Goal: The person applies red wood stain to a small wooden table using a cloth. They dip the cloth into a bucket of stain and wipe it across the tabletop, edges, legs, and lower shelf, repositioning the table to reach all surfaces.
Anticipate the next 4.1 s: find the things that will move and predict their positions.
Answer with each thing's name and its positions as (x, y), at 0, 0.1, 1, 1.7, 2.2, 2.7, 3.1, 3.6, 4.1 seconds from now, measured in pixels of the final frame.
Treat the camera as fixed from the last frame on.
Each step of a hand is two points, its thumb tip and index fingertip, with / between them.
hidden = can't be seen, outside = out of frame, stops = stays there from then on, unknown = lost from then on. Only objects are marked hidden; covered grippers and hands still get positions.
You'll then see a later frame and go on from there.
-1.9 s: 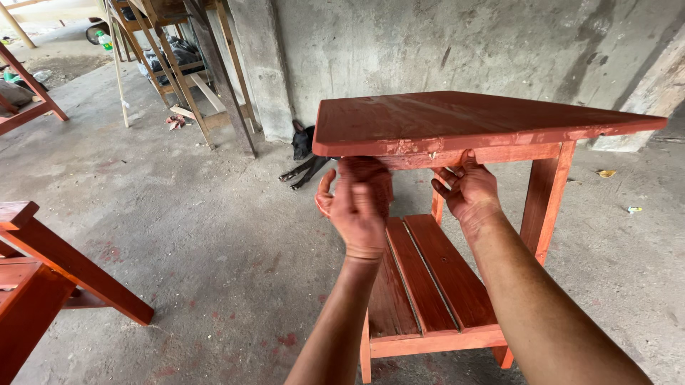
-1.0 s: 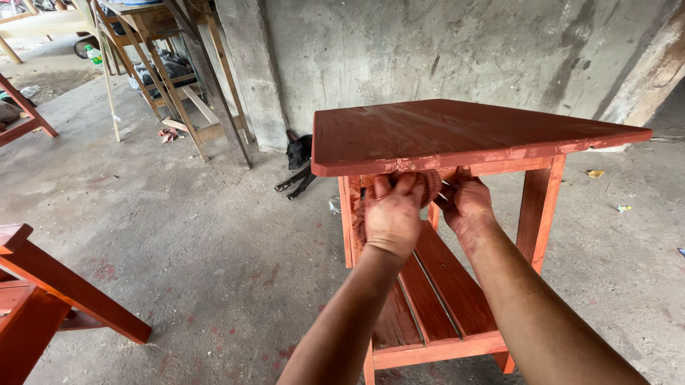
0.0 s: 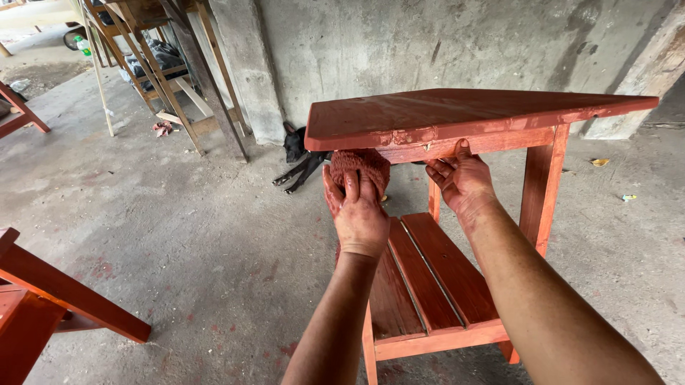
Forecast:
red wooden table: (444, 195) (444, 193) (431, 192) (416, 179) (408, 204) (397, 233) (399, 234) (405, 240) (398, 244)
red-stained cloth: (360, 173) (360, 177) (341, 158) (304, 122) (284, 159) (298, 215) (291, 237) (312, 179) (463, 191)
left hand: (372, 203)/(361, 167) (373, 215)/(362, 179) (359, 185)/(337, 151) (325, 156)/(298, 118) (317, 173)/(277, 159) (319, 232)/(300, 205) (309, 260)/(297, 242) (326, 207)/(329, 171) (461, 209)/(498, 193)
right hand: (464, 139)/(450, 144) (464, 138)/(450, 142) (444, 134)/(433, 138) (420, 106)/(408, 112) (399, 137)/(389, 142) (398, 189)/(391, 189) (396, 191)/(389, 190) (405, 193)/(397, 201) (406, 201)/(387, 195)

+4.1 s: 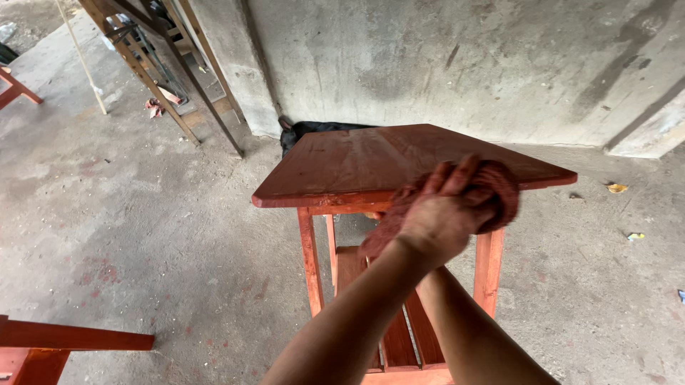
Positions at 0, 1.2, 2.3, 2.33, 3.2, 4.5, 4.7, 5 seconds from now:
red wooden table: (396, 230) (414, 233) (425, 224) (426, 224) (420, 214) (406, 208) (406, 209) (402, 212)
red-stained cloth: (466, 198) (347, 194) (295, 235) (302, 231) (323, 177) (306, 269) (311, 228) (323, 253)
left hand: (460, 218)/(501, 204) (350, 240)/(360, 209) (312, 228)/(309, 225) (319, 230)/(316, 222) (342, 201)/(331, 172) (325, 295)/(325, 265) (325, 257)/(332, 228) (330, 271)/(325, 239)
right hand: (409, 191)/(389, 181) (415, 186)/(406, 195) (436, 178)/(424, 180) (436, 179)/(425, 180) (433, 158)/(422, 157) (417, 149)/(411, 147) (416, 152)/(410, 151) (412, 152)/(406, 151)

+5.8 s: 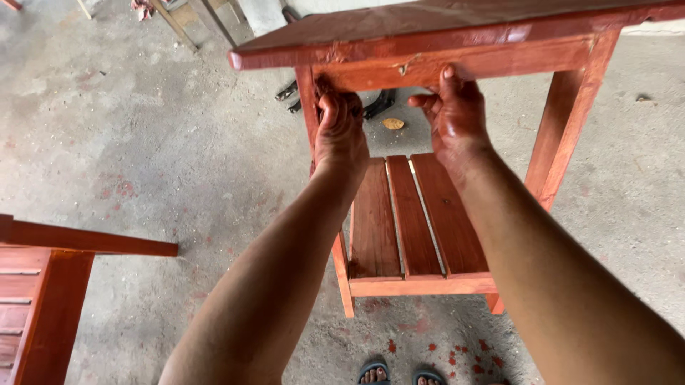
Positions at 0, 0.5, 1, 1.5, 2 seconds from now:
red-stained cloth: (340, 109) (343, 127) (346, 235) (337, 256) (327, 184)
left hand: (349, 127)/(343, 92) (352, 150)/(349, 115) (354, 258)/(354, 233) (363, 272)/(363, 259) (357, 191)/(350, 160)
right hand: (447, 64)/(438, 65) (453, 58)/(445, 60) (457, 47)/(446, 42) stops

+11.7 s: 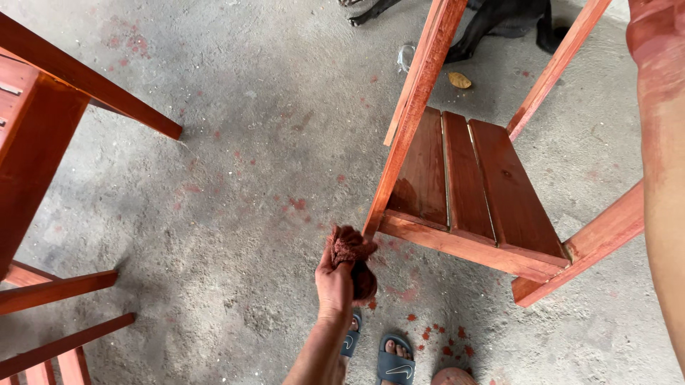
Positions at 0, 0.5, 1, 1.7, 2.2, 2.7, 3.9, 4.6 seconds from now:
red wooden table: hidden (497, 121) (502, 125) (498, 127) (499, 126) (499, 128) (508, 138) (506, 147)
red-stained cloth: (353, 260) (366, 228) (382, 208) (377, 210) (366, 194) (363, 247) (381, 215) (368, 257)
left hand: (357, 259)/(349, 234) (388, 228)/(371, 207) (406, 215)/(394, 180) (393, 227)/(386, 190) (382, 209)/(377, 177) (370, 254)/(365, 222) (390, 191)/(400, 199) (362, 227)/(377, 237)

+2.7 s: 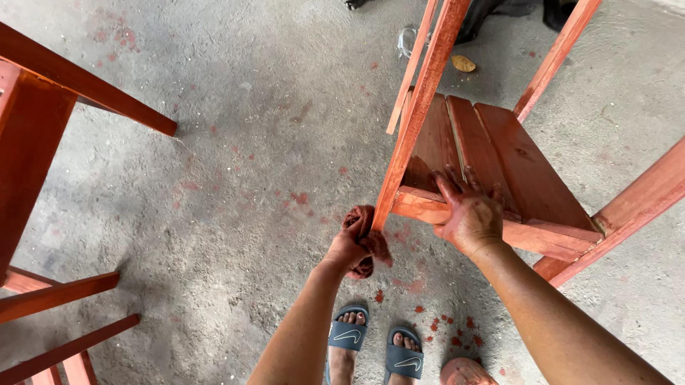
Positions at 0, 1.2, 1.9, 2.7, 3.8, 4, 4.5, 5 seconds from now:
red wooden table: (503, 112) (513, 123) (511, 133) (504, 126) (498, 118) stops
red-stained cloth: (366, 238) (383, 206) (372, 248) (403, 242) (359, 209) (377, 152) (419, 73) outside
left hand: (373, 245)/(367, 214) (392, 181)/(402, 189) (364, 219)/(380, 227) (406, 229)/(405, 220) (390, 212)/(379, 200) (410, 161)/(406, 145) outside outside
right hand: (435, 229)/(437, 172) (451, 237)/(454, 179) (439, 242)/(443, 182) (429, 237)/(434, 178) (421, 235)/(422, 182) (414, 242)/(419, 186) (409, 243)/(409, 191) (407, 238)/(406, 188)

